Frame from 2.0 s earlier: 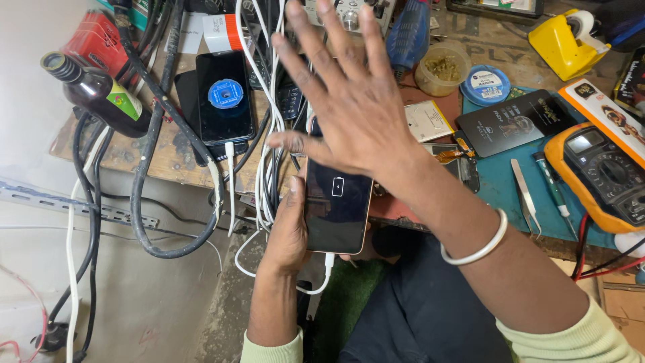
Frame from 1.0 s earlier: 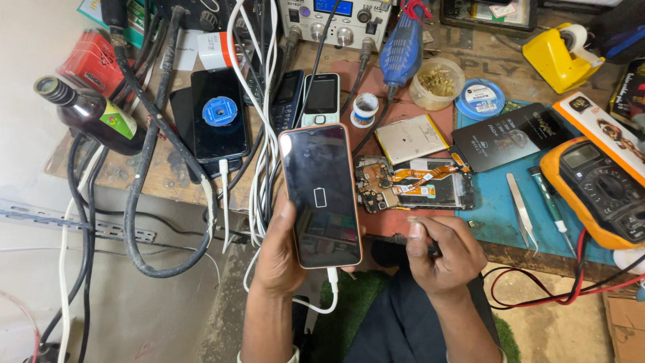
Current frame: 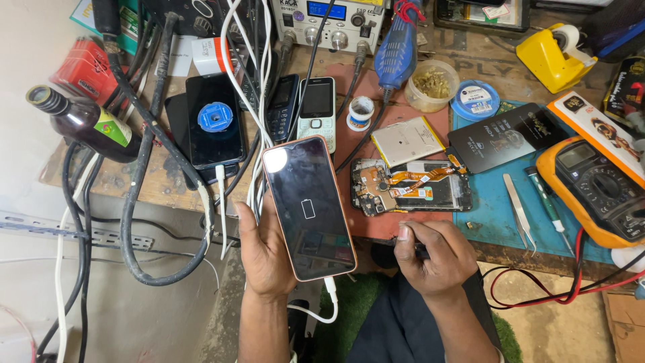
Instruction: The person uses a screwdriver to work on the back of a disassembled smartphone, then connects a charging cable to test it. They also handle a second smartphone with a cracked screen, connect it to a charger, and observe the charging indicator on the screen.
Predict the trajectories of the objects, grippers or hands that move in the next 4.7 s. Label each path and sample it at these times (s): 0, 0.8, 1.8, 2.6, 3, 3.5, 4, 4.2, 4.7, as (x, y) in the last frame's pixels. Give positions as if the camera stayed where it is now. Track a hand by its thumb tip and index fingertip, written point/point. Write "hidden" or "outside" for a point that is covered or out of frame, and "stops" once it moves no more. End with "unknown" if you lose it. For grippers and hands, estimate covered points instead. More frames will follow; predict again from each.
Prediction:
right hand: (404, 226)/(410, 222) (404, 227)/(409, 224) (401, 228)/(407, 225) (403, 226)/(407, 224) (404, 226)/(409, 223) (403, 227)/(409, 223) (402, 227)/(408, 224) (402, 227)/(408, 224) (420, 250)/(418, 245)

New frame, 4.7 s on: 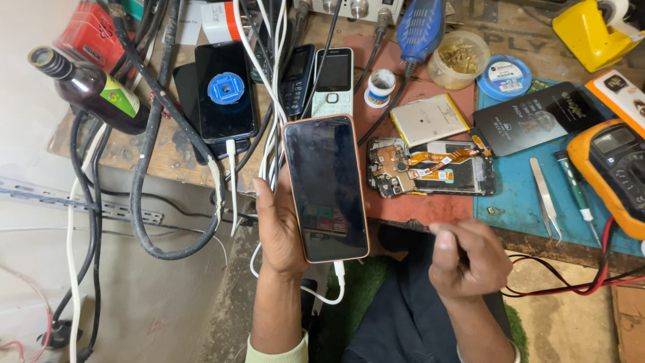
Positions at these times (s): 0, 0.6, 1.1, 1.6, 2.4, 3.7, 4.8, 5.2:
smartphone in orange case: (326, 189) (325, 187) (261, 196) (120, 234) (161, 217) (253, 190) (252, 194) (250, 194)
white charging cable with thick plug: (340, 296) (339, 299) (300, 326) (238, 362) (255, 345) (306, 299) stops
thin white charging cable: hidden hidden hidden (314, 244) (315, 243) (335, 241) (333, 251) (333, 242)
left hand: (253, 178)/(315, 147) (251, 179)/(313, 147) (140, 217)/(247, 146) outside/(107, 189) outside/(146, 169) (169, 190)/(262, 143) (189, 184)/(264, 149) (185, 186)/(261, 148)
right hand: (437, 234)/(436, 229) (349, 261)/(348, 249) (335, 265)/(337, 255) (333, 263)/(334, 253) (336, 268)/(338, 256) (354, 270)/(348, 264) (350, 266)/(348, 260) (338, 252)/(343, 235)

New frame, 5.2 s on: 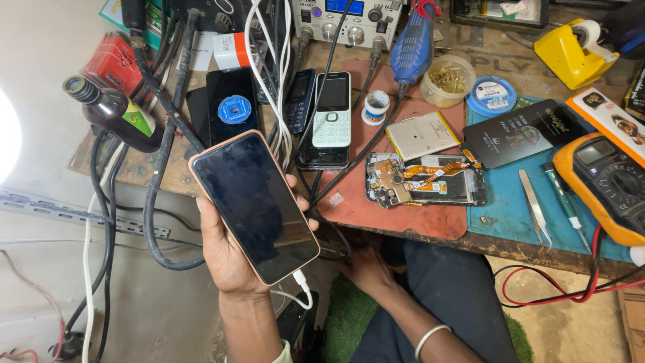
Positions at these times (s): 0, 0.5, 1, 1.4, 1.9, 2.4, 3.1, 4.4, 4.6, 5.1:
smartphone in orange case: (255, 207) (255, 205) (254, 218) (233, 216) (232, 217) (237, 218) (214, 221) (224, 220) stops
white charging cable with thick plug: (308, 304) (310, 303) (322, 304) (324, 283) (322, 278) (323, 281) (314, 260) hidden hidden hidden
thin white charging cable: (336, 256) (339, 258) (359, 285) hidden hidden hidden (346, 276) (302, 263) (302, 263) (305, 268)
left hand: (195, 199)/(266, 164) (197, 199)/(261, 160) (183, 206)/(252, 159) (159, 214)/(218, 159) (159, 218)/(213, 161) (162, 217)/(220, 163) (134, 226)/(195, 169) (149, 224)/(202, 170) (147, 224)/(202, 171) (149, 222)/(205, 165)
right hand: (341, 266)/(346, 249) (351, 260)/(350, 252) (339, 288)/(344, 276) (297, 275)/(309, 256) (295, 273)/(304, 257) (295, 274)/(306, 260) (324, 270)/(335, 258) (310, 272)/(309, 265) (309, 272)/(309, 264) (303, 278)/(305, 257)

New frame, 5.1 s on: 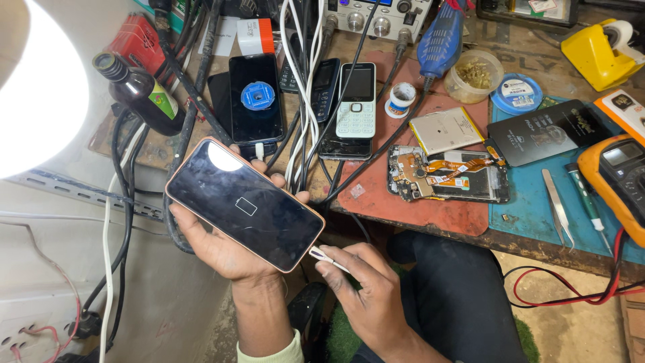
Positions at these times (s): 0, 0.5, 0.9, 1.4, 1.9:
smartphone in orange case: (245, 205) (251, 204) (250, 204) (265, 182) (243, 179)
thin white charging cable: (324, 257) (328, 254) (325, 255) (327, 250) (304, 257)
left hand: (172, 204)/(232, 148) (177, 207)/(237, 154) (175, 208)/(238, 156) (218, 199)/(287, 154) (209, 191)/(260, 148)
right hand: (322, 267)/(325, 247) (322, 262)/(329, 245) (319, 262)/(326, 245) (318, 259)/(327, 243) (418, 256)/(429, 245)

